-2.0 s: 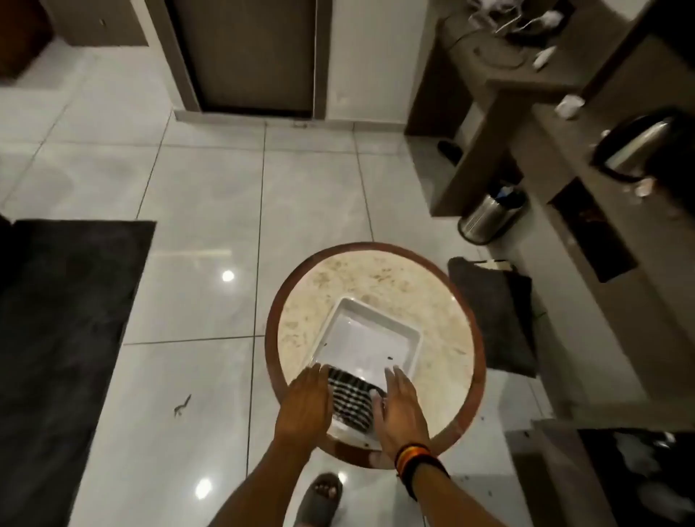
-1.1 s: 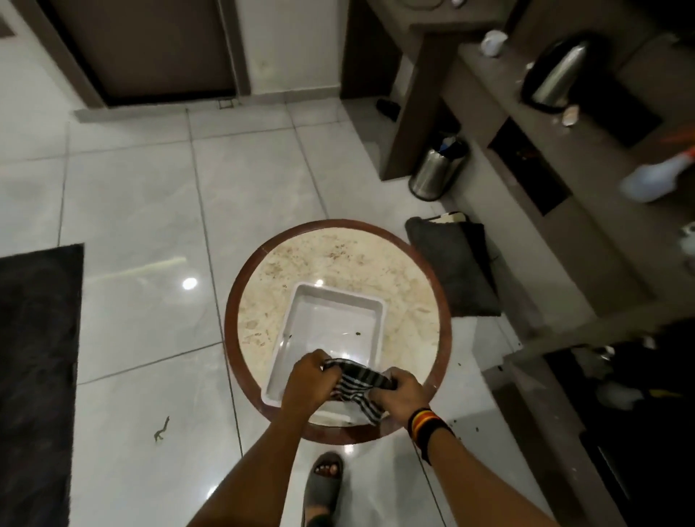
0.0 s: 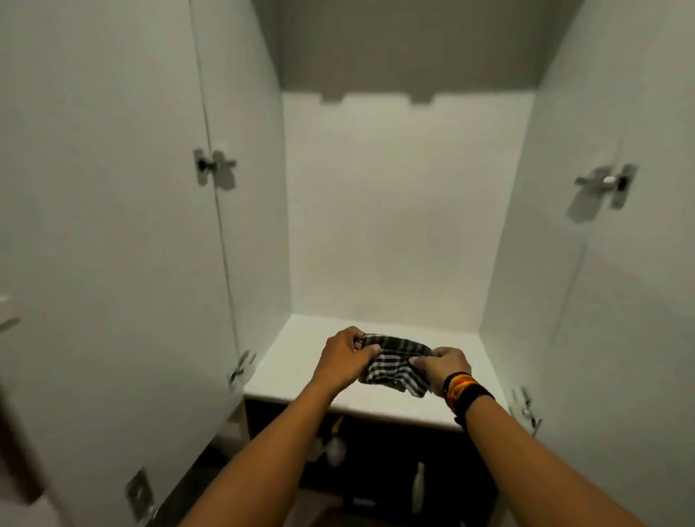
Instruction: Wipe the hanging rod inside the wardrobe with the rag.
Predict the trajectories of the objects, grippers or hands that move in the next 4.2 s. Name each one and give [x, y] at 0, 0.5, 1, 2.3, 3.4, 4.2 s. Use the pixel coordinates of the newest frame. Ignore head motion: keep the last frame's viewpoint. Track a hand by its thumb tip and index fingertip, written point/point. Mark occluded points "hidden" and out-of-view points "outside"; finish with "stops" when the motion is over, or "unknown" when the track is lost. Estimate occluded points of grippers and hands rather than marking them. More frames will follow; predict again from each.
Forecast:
black and white checkered rag: [393, 363] [459, 85] outside outside outside [365, 171]
left hand: [378, 346]/[369, 348] [439, 100]/[437, 98] outside outside outside [359, 143]/[370, 159]
right hand: [410, 362]/[425, 368] [481, 69]/[488, 64] outside outside outside [372, 162]/[372, 165]

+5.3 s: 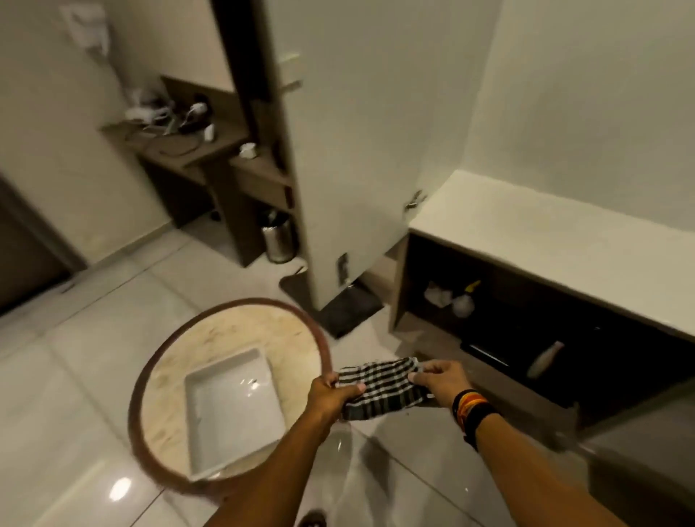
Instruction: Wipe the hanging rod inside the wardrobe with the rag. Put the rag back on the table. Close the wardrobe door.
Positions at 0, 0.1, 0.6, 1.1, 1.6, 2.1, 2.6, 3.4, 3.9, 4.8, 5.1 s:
black and white checkered rag: [380, 388] [323, 401] [204, 415] [205, 412] hidden hidden hidden hidden hidden hidden hidden
left hand: [369, 393]/[353, 387] [316, 406]/[303, 400] [194, 415]/[189, 411] [270, 415]/[274, 386] [491, 282]/[507, 242] outside unknown
right hand: [407, 382]/[413, 379] [353, 392]/[358, 388] [236, 410]/[243, 400] [305, 407]/[321, 389] [533, 294]/[578, 260] unknown

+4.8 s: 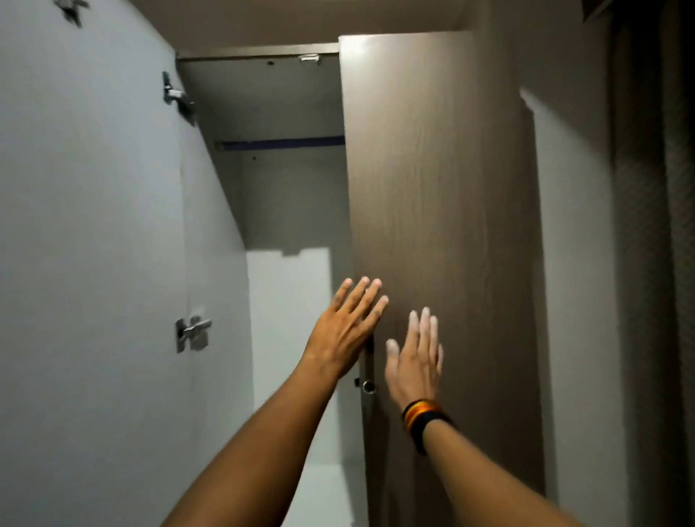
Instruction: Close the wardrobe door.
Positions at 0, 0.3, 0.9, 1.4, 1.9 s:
brown wardrobe door without lock: [87, 293] [87, 293] [99, 381] [205, 397] [272, 314]
left hand: [357, 325]/[386, 289] [236, 318]/[202, 266] outside [149, 394]/[181, 404] [340, 342]/[343, 344]
right hand: [394, 346]/[414, 315] [281, 273]/[281, 243] outside [128, 348]/[136, 341] [312, 294]/[315, 294]

